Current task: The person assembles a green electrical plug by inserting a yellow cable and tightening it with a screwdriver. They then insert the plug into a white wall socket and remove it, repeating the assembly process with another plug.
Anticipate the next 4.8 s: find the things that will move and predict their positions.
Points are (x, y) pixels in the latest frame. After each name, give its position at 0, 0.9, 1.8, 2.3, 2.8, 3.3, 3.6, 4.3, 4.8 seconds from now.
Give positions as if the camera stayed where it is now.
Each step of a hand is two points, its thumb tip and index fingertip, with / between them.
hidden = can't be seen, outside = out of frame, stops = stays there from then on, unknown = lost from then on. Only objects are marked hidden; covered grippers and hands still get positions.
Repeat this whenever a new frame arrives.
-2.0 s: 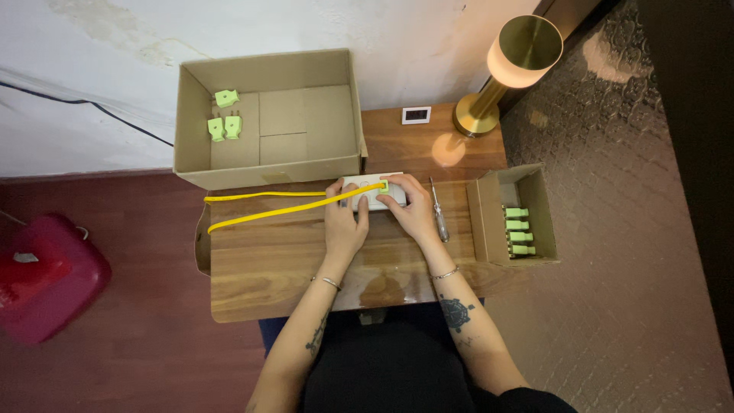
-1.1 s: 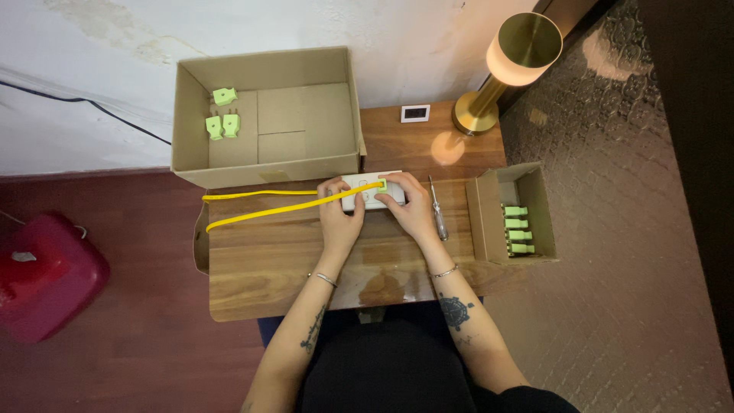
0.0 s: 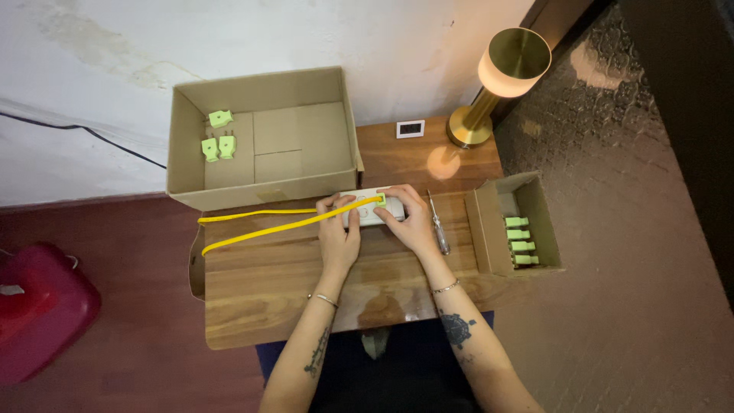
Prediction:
left hand: (353, 209)/(354, 200) (369, 218)/(359, 199) stops

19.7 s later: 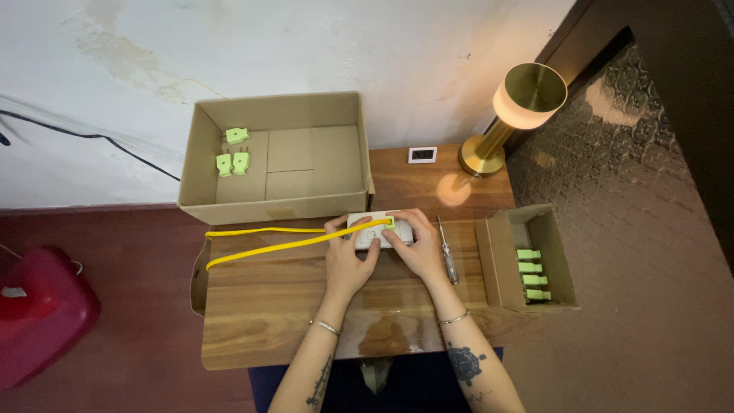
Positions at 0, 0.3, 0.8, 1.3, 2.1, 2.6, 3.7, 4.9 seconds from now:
left hand: (379, 240)/(371, 220) (379, 239)/(371, 220) (379, 241)/(372, 220) (380, 240)/(373, 220) (379, 241)/(372, 221) (378, 241)/(373, 221) (372, 234)/(364, 214) (373, 232)/(356, 214)

